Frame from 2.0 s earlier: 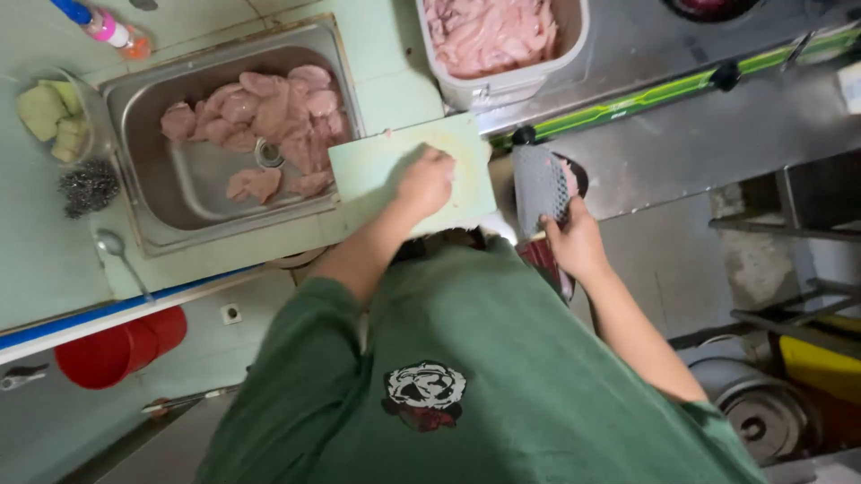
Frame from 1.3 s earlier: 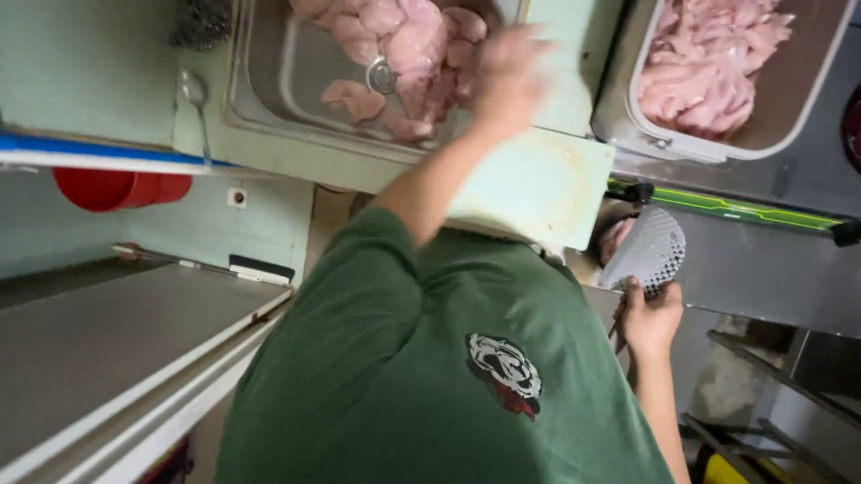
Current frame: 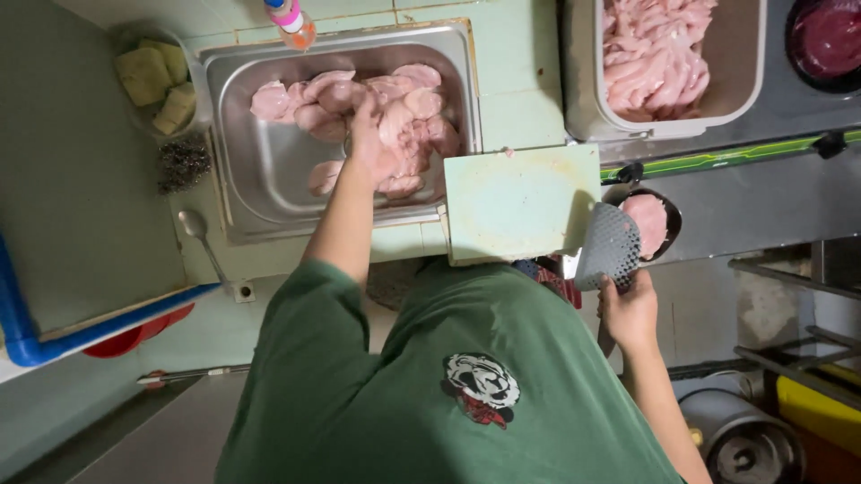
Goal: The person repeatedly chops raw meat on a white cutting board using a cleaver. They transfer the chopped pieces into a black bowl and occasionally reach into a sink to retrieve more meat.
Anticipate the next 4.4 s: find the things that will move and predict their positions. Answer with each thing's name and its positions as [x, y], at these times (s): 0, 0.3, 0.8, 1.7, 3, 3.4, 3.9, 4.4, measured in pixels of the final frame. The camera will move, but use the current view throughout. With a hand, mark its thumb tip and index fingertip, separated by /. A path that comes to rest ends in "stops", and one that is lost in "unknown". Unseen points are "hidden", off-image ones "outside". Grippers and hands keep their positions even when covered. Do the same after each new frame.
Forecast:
cleaver with dimpled blade: [608, 246] [620, 235] [635, 242] [533, 203] [523, 204] [544, 206] [517, 209] [537, 212]
raw chicken piece: [391, 128] [472, 167] [540, 183] [522, 235] [510, 231] [515, 230] [505, 225] [507, 231]
left hand: [369, 84]/[397, 113] [486, 153]/[485, 159] [537, 200]/[546, 198] [523, 257]/[523, 232] [505, 236]/[508, 216] [513, 239]/[511, 224] [498, 225]/[496, 217] [504, 229]/[507, 208]
right hand: [606, 280]/[617, 281] [621, 265]/[633, 271] [637, 273]/[648, 276] [541, 237]/[551, 222] [540, 239]/[545, 225] [560, 237]/[571, 234] [532, 239]/[537, 229] [551, 244]/[563, 236]

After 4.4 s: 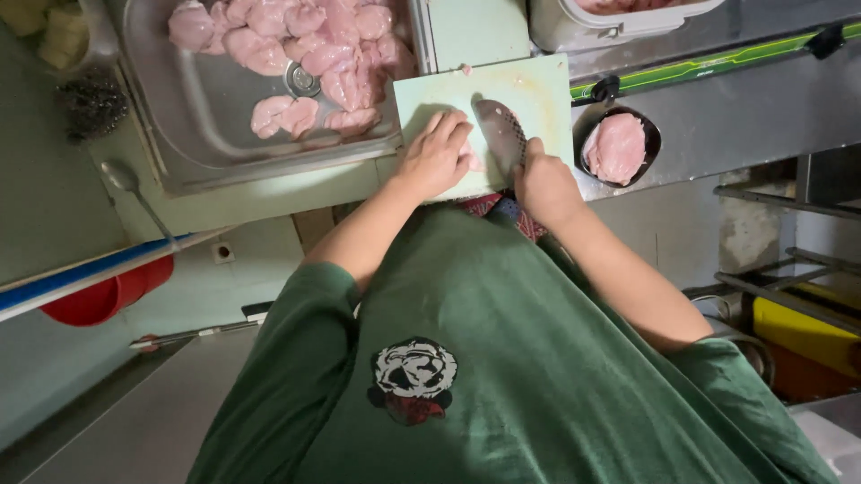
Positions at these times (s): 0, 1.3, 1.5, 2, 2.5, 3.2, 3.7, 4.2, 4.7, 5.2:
cleaver with dimpled blade: [502, 134] [508, 120] [563, 108] [630, 162] [642, 164] [610, 171] [614, 188] [590, 149] [500, 133] [465, 99]
raw chicken piece: [470, 157] [494, 136] [499, 132] [510, 120] hidden hidden hidden hidden hidden hidden
raw chicken piece: outside outside outside outside outside outside outside [481, 113] [485, 163] [479, 166]
left hand: [467, 156]/[468, 131] [454, 154]/[445, 134] [492, 137]/[466, 120] [512, 131]/[515, 120] unknown
right hand: [518, 169]/[532, 160] [526, 156]/[541, 152] [570, 149]/[583, 145] [630, 194]/[642, 200] [638, 199]/[652, 211] [608, 204]/[616, 223] [607, 216]/[616, 236] [590, 184]/[605, 191] [528, 161]/[536, 155] [503, 130]/[502, 126]

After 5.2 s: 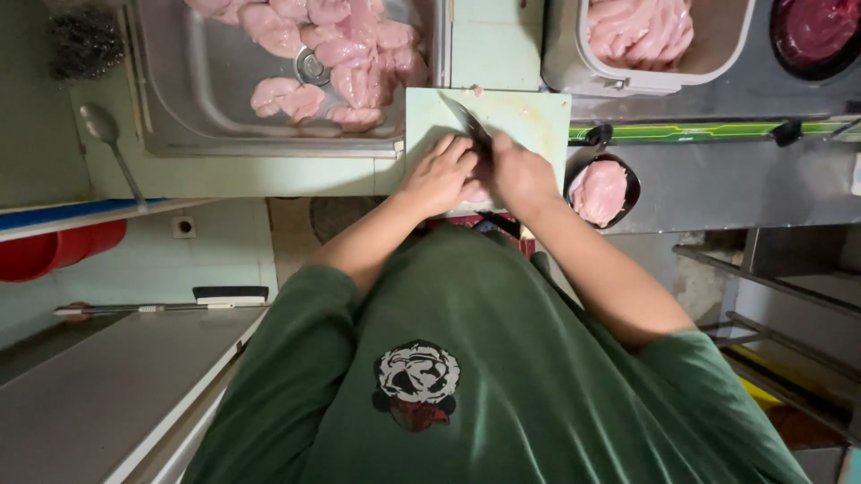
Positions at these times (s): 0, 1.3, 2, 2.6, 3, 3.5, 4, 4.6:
cleaver with dimpled blade: [471, 124] [497, 162] [498, 176] [489, 177] [483, 163] [525, 130] [485, 179] [476, 162]
raw chicken piece: [474, 190] [481, 185] [479, 188] [487, 170] [491, 162] [472, 178] [501, 139] [501, 139]
left hand: [474, 184]/[470, 164] [481, 184]/[474, 176] [479, 188]/[470, 177] [473, 187]/[467, 182] [467, 182]/[463, 178] [469, 177]/[459, 160] [463, 187]/[463, 183] [460, 188]/[459, 185]
right hand: [502, 160]/[502, 156] [520, 197]/[525, 178] [518, 204]/[524, 190] [505, 205]/[513, 198] [497, 193]/[504, 189] [537, 169]/[551, 167] [507, 207]/[513, 203] [493, 188]/[500, 178]

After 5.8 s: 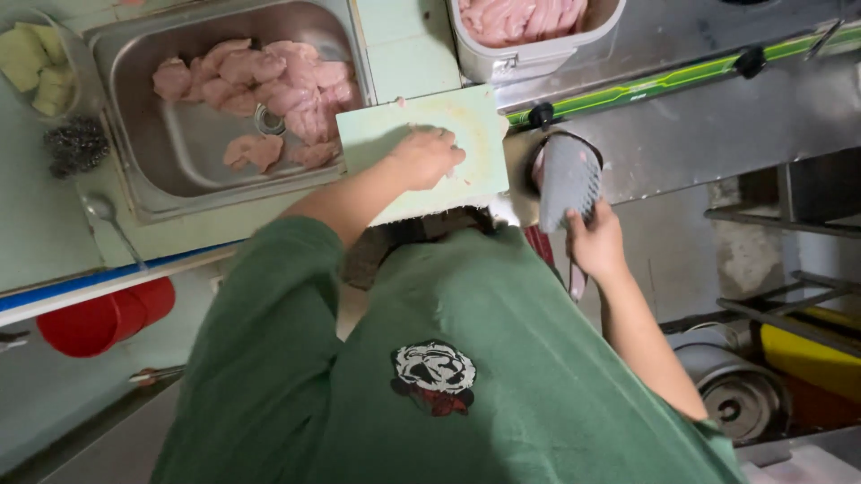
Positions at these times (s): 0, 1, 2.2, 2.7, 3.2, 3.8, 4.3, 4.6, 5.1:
cleaver with dimpled blade: [568, 181] [536, 209] [477, 180] [431, 157] [394, 124] [415, 158] [442, 158] [447, 167] [427, 161]
raw chicken piece: [239, 63] [235, 62] [405, 154] [405, 186] [404, 193] [402, 183] [401, 188] [403, 182] [404, 178]
left hand: [446, 166]/[451, 161] [279, 65]/[277, 64] [415, 146]/[404, 147] [420, 181]/[413, 166] [414, 189]/[409, 160] [416, 179]/[407, 165] [414, 182]/[401, 168] [411, 179]/[402, 153] [416, 183]/[394, 148]
right hand: [570, 206]/[583, 214] [542, 236]/[548, 254] [482, 199]/[497, 203] [457, 191]/[466, 183] [428, 158]/[428, 149] [435, 184]/[443, 177] [462, 190]/[473, 182] [466, 185]/[482, 174] [446, 182]/[448, 142]

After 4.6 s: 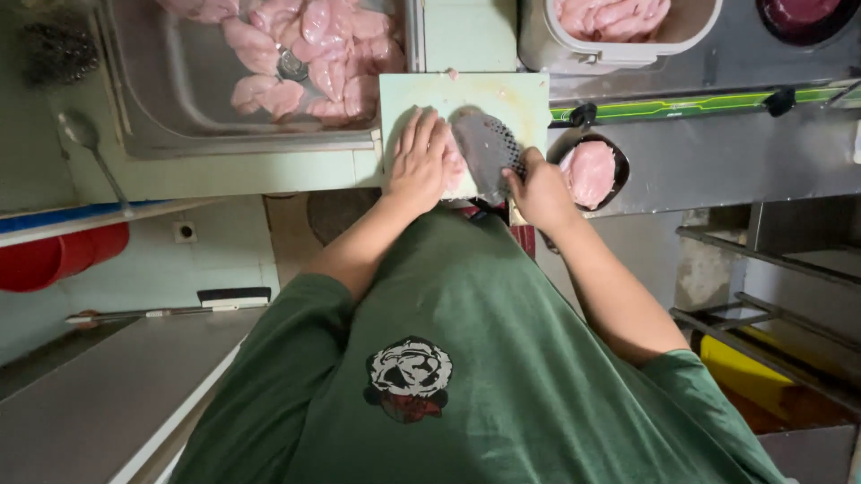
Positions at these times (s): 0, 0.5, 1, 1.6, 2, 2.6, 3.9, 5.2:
cleaver with dimpled blade: [487, 151] [471, 141] [461, 131] [506, 197] [509, 181] [478, 155] [434, 116] [465, 154]
raw chicken piece: [452, 161] [448, 159] [448, 158] [448, 165] [439, 159] [444, 161] [441, 165] [430, 165]
left hand: [451, 157]/[446, 127] [455, 163]/[437, 120] [453, 164]/[435, 121] [438, 175]/[442, 171] [429, 145]/[424, 141] [435, 156]/[431, 141] [437, 168]/[431, 153] [426, 165]/[421, 156]
right hand: [505, 173]/[522, 164] [487, 167]/[497, 125] [469, 159]/[481, 113] [527, 216]/[529, 176] [523, 205]/[537, 161] [495, 190]/[510, 184] [443, 157]/[459, 145] [484, 188]/[496, 183]

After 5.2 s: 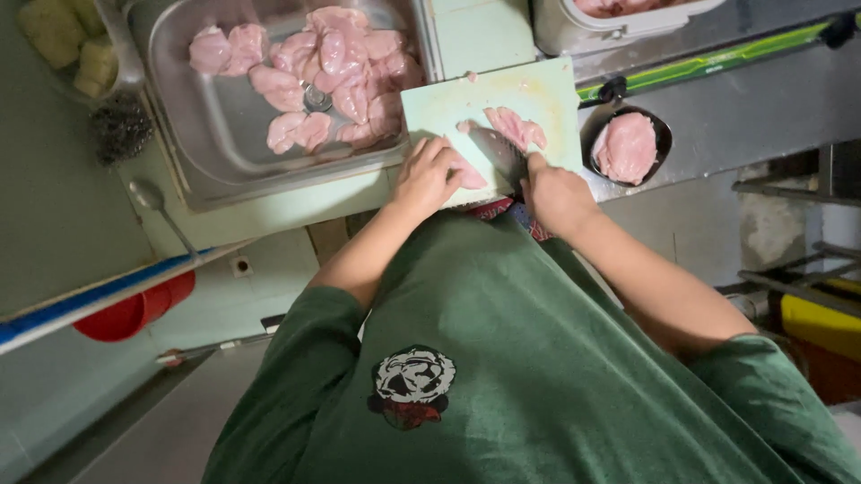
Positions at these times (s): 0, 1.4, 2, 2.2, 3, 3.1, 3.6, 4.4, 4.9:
cleaver with dimpled blade: [499, 155] [612, 129] [664, 165] [667, 162] [600, 164] [588, 170] [563, 189] [613, 167] [519, 148]
raw chicken piece: [465, 172] [517, 121] [553, 75] hidden hidden hidden hidden hidden hidden
raw chicken piece: [276, 87] [276, 87] [276, 87] [276, 87] [269, 77] [267, 76] [292, 74] [513, 119] [492, 158]
left hand: [462, 173]/[455, 165] [551, 115]/[515, 95] [566, 60]/[563, 67] outside [276, 92]/[260, 57] [273, 94]/[260, 48] [306, 74]/[306, 62] [514, 120]/[508, 117] [468, 154]/[460, 149]
right hand: [524, 185]/[535, 178] [617, 164]/[631, 164] [660, 197]/[670, 193] [661, 192]/[672, 196] [598, 198]/[616, 201] [584, 201]/[602, 208] [560, 221]/[573, 228] [615, 194]/[628, 194] [552, 175]/[567, 167]

